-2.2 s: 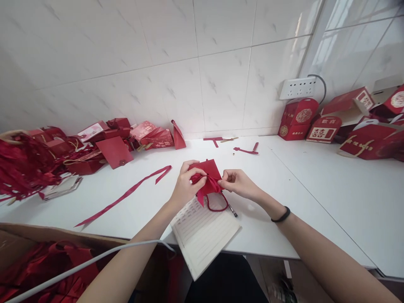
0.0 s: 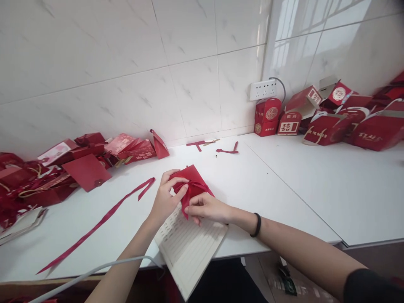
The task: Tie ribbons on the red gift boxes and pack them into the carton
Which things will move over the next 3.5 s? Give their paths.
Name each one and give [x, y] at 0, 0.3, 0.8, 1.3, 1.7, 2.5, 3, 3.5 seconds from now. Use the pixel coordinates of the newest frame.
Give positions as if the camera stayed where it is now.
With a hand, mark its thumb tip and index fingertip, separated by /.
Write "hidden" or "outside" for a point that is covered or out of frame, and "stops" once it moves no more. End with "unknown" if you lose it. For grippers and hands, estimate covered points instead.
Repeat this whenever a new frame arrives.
right hand: [182, 211]/[191, 218] [184, 212]/[194, 219] [182, 218]/[189, 227] [199, 182]/[197, 177] [204, 181]/[198, 178] [198, 182]/[201, 183] [204, 182]/[200, 180] [203, 182]/[201, 185]

